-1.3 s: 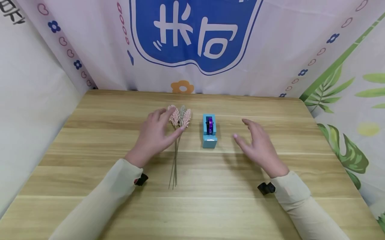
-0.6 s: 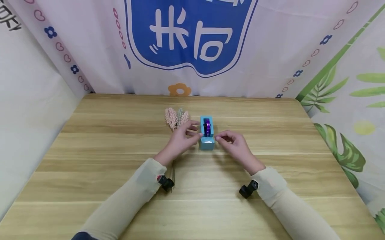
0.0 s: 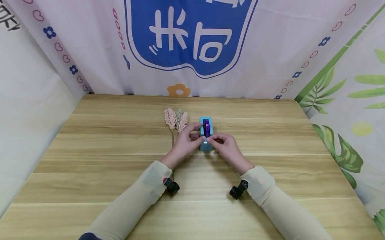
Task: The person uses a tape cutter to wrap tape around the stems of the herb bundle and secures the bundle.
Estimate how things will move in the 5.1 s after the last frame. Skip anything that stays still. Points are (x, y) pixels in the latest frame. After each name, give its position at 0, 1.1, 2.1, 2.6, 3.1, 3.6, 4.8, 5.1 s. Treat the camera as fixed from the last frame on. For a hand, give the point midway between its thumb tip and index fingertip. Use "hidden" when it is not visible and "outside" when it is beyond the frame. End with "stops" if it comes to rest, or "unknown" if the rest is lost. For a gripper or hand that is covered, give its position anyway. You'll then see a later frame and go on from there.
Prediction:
right hand: (202, 140) (202, 136) (203, 136) (203, 142) (203, 146) (203, 149) (204, 157) (204, 160)

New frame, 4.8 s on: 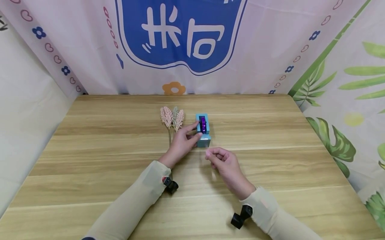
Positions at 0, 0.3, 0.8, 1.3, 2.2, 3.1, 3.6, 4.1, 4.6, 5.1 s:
pink and green herb bundle: (171, 124) (171, 124) (171, 124) (171, 124) (171, 124) (173, 128) (171, 127) (172, 114) (172, 123) (173, 139)
left hand: (195, 127) (195, 127) (196, 127) (195, 126) (172, 132) (165, 146) (165, 144) (165, 132) (156, 139) (151, 154)
right hand: (201, 153) (201, 156) (201, 160) (201, 165) (203, 165) (203, 165) (203, 165) (203, 165) (206, 156) (211, 144)

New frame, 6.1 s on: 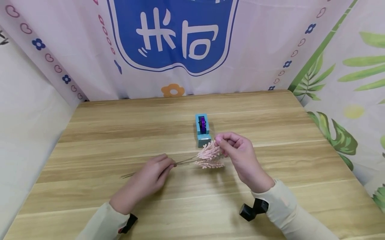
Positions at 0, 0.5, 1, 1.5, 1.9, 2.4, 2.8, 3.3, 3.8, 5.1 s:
pink and green herb bundle: (198, 159) (212, 154) (236, 146) (234, 147) (235, 149) (233, 148) (233, 148) (231, 149) (231, 149) (241, 146)
left hand: (170, 166) (185, 161) (196, 158) (201, 157) stops
right hand: (210, 139) (208, 144) (204, 151) (202, 159) (203, 161) (202, 162) (202, 160) (200, 159) (201, 160) (205, 156)

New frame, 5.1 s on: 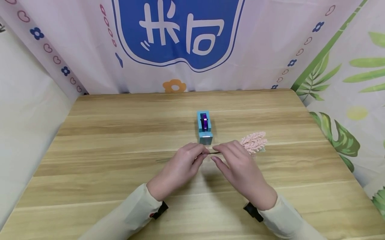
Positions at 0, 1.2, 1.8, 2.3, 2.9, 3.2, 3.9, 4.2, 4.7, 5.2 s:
pink and green herb bundle: (244, 146) (247, 148) (251, 153) (254, 157) (253, 154) (253, 155) (253, 155) (251, 151) (252, 154) (253, 156)

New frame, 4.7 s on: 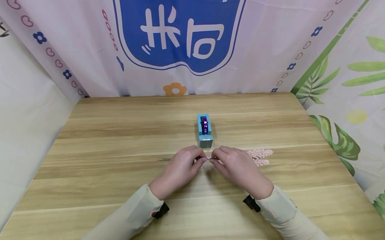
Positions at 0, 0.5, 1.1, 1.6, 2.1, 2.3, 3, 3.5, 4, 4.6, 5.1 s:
pink and green herb bundle: (253, 157) (253, 158) (252, 155) (253, 156) (251, 152) stops

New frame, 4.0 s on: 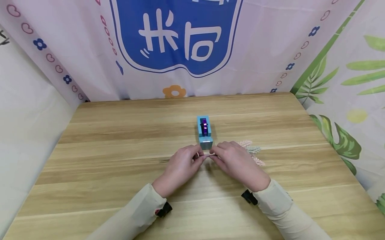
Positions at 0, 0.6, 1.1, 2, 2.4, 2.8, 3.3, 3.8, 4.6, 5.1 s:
pink and green herb bundle: (250, 151) (250, 152) (250, 152) (246, 146) (249, 150) (250, 153) (247, 150) (247, 150) (246, 147) (242, 144)

